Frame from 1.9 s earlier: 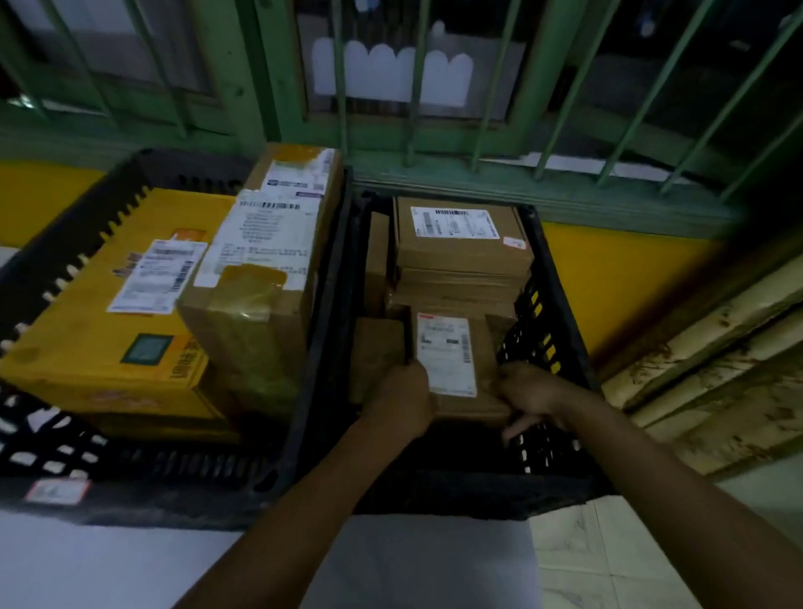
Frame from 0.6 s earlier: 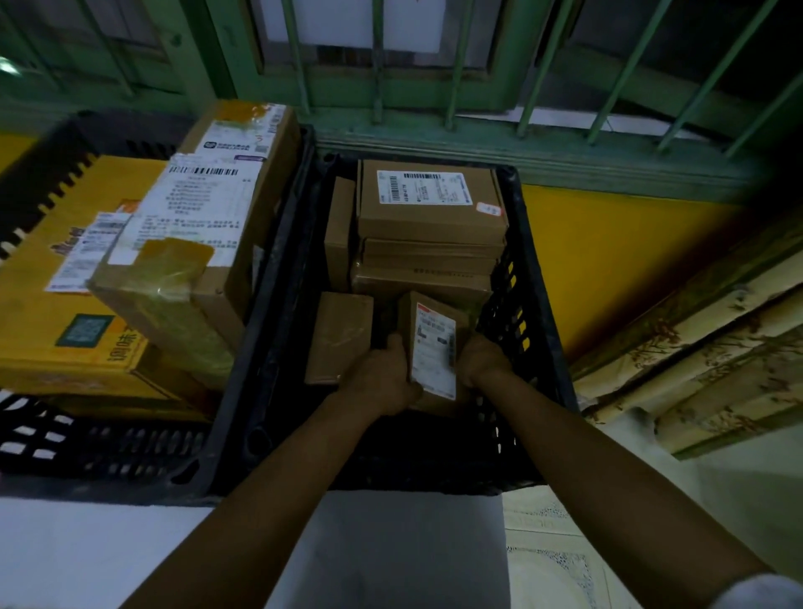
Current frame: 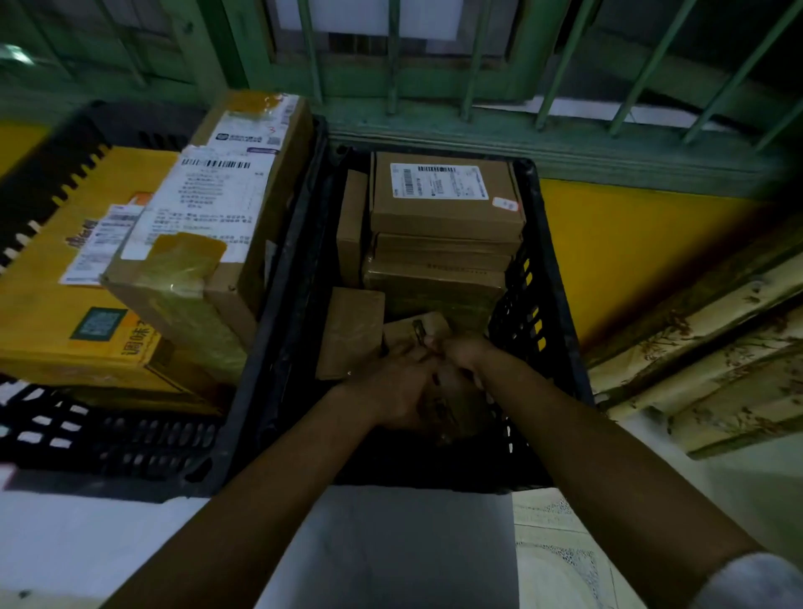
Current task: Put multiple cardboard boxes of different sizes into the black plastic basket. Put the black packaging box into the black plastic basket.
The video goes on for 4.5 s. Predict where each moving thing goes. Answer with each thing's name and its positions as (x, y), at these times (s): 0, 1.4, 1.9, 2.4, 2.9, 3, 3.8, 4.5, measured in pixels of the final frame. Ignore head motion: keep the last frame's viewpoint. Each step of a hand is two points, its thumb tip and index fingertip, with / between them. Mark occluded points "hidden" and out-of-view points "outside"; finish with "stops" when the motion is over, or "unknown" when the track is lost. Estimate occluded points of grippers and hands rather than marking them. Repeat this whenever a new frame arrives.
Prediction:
small taped cardboard box with label: (433, 370) (464, 418) hidden hidden hidden hidden hidden hidden
left hand: (446, 419)/(450, 358) outside unknown
right hand: (420, 337)/(430, 344) outside unknown

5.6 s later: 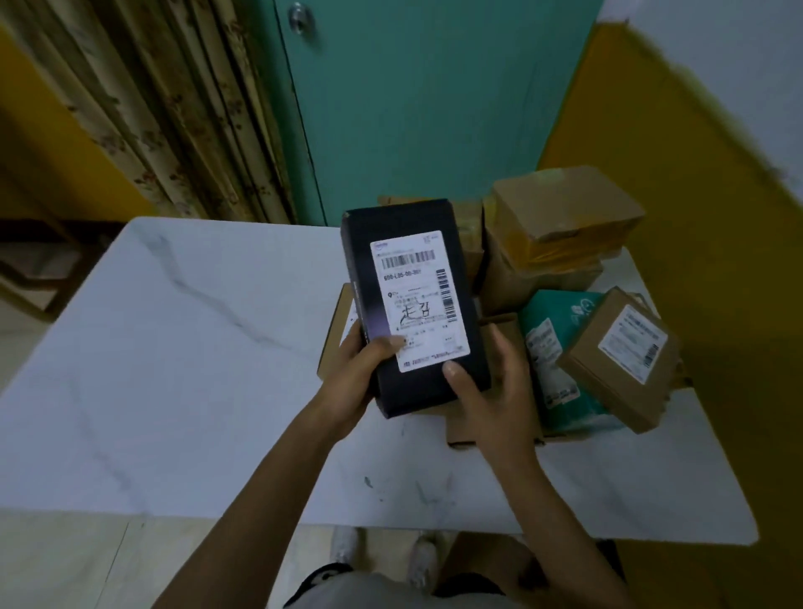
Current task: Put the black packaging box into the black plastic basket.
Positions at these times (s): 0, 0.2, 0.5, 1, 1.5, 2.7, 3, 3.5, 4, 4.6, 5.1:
black packaging box: (414, 305) (403, 295) (423, 257) (426, 175) (344, 227) outside outside outside outside outside outside
left hand: (406, 341)/(398, 308) (392, 321)/(381, 295) (387, 327)/(373, 286) (373, 275)/(361, 223) (313, 328)/(294, 283) outside outside outside outside outside unknown
right hand: (441, 361)/(471, 326) (434, 355)/(448, 320) (441, 326)/(471, 289) (440, 272)/(472, 224) (381, 317)/(398, 266) outside outside outside outside outside outside

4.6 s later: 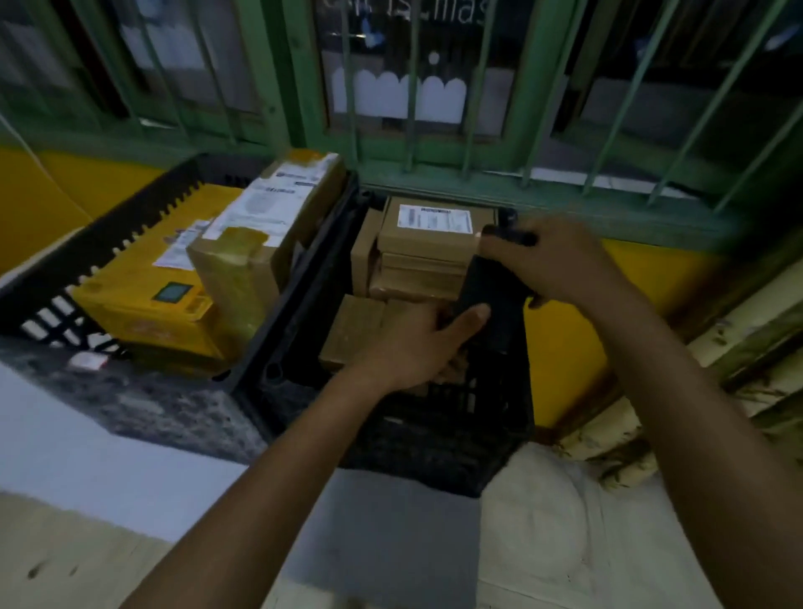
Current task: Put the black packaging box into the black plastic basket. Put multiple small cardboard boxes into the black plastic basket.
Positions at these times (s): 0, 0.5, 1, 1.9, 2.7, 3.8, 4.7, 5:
small taped cardboard box with label: (404, 324) (404, 324) (403, 339) (420, 342) hidden hidden hidden hidden
black packaging box: (493, 295) (456, 329) (457, 343) (474, 358) hidden hidden hidden hidden
right hand: (472, 236)/(501, 259) (455, 394)/(468, 346) (464, 382)/(456, 359) (733, 471)/(716, 465) unknown

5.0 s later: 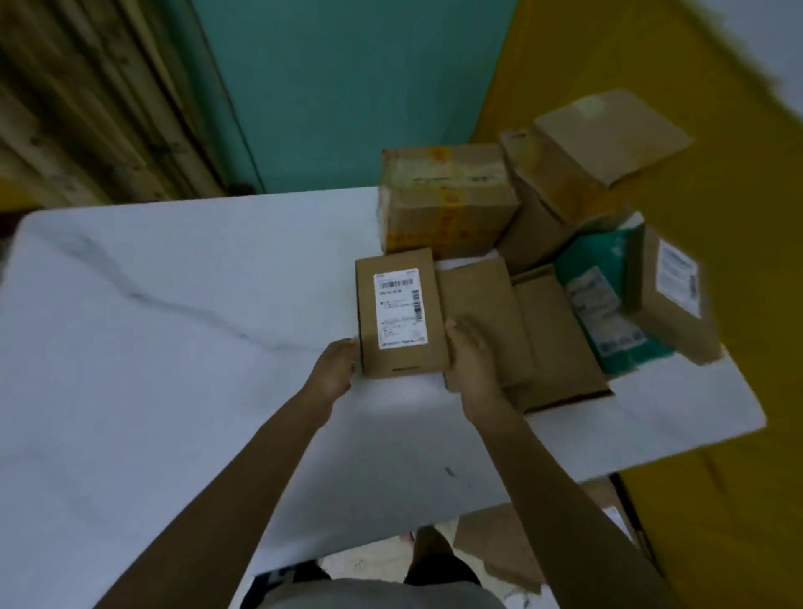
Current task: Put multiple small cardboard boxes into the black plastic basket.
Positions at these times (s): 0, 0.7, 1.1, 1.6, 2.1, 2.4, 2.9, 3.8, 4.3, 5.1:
flat cardboard box with white label: (401, 313) (370, 312) (310, 319) (297, 263) (246, 277) (249, 264) (239, 265) outside hidden hidden
left hand: (355, 340)/(360, 340) (343, 381)/(345, 363) (255, 323)/(179, 280) (174, 330)/(169, 333) (79, 201)/(52, 164) (123, 248)/(101, 193) (124, 306)/(88, 253) unknown
right hand: (445, 325)/(437, 327) (411, 354)/(421, 307) (379, 370)/(365, 326) (367, 253)/(374, 209) (283, 403)/(270, 373) (284, 400)/(271, 368) (289, 395)/(276, 363) outside unknown

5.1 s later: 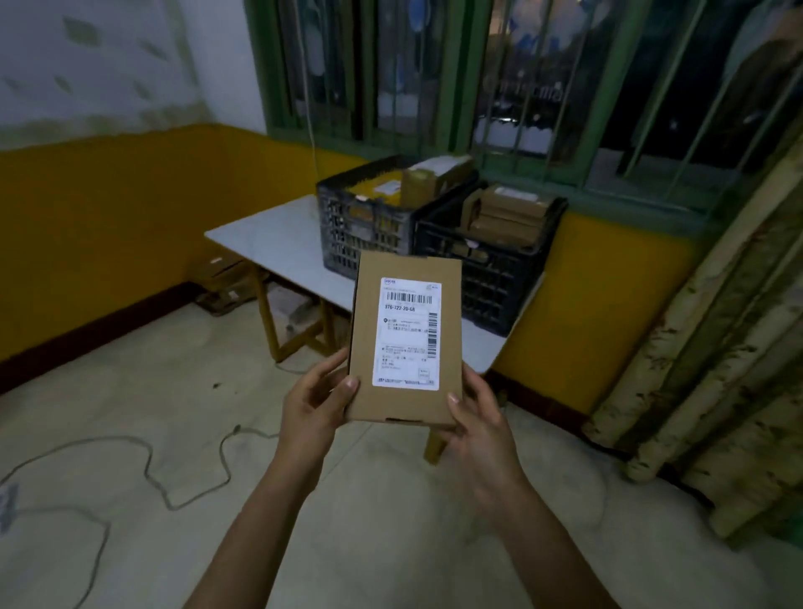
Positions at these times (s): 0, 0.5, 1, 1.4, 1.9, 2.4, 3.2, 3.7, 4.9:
flat cardboard box with white label: (406, 338) (440, 245) (490, 176) (502, 198) (498, 191) (502, 187) (511, 190) (504, 197) (502, 250)
left hand: (355, 378)/(350, 348) (405, 261)/(405, 246) (493, 149)/(493, 159) (524, 191)/(524, 198) (519, 183)/(519, 190) (522, 177)/(524, 189) (499, 260)/(496, 264) (493, 254)/(499, 260) (505, 259)/(516, 252)
right hand: (445, 396)/(455, 361) (461, 291)/(469, 276) (501, 196)/(492, 198) (520, 176)/(509, 202) (519, 175)/(509, 195) (521, 169)/(514, 197) (522, 195)/(534, 201) (514, 205)/(525, 207) (492, 265)/(502, 265)

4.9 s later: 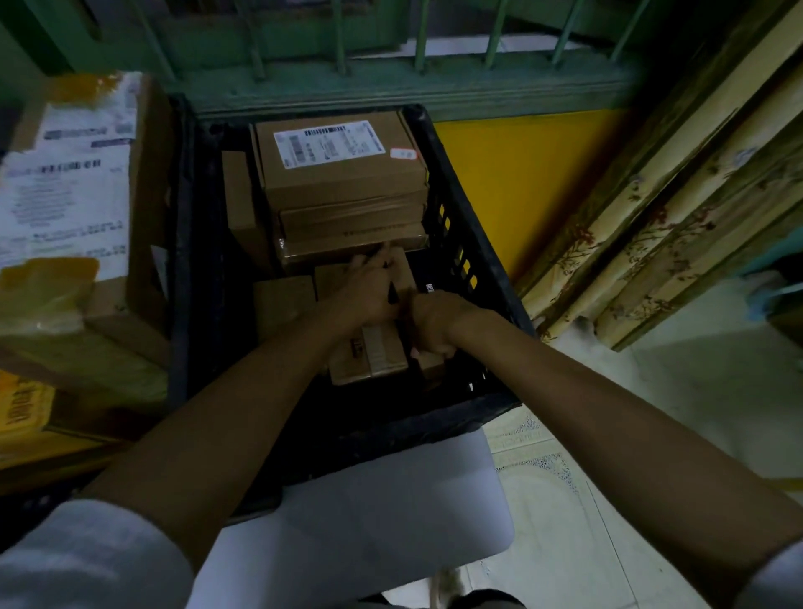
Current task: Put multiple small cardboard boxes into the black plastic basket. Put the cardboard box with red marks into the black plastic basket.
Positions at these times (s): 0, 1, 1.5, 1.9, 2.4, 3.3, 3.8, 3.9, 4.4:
flat cardboard box with white label: (414, 314) (455, 310) hidden hidden hidden hidden hidden hidden hidden
left hand: (409, 304)/(405, 264) (746, 225)/(768, 237) unknown
right hand: (413, 355)/(417, 326) outside unknown

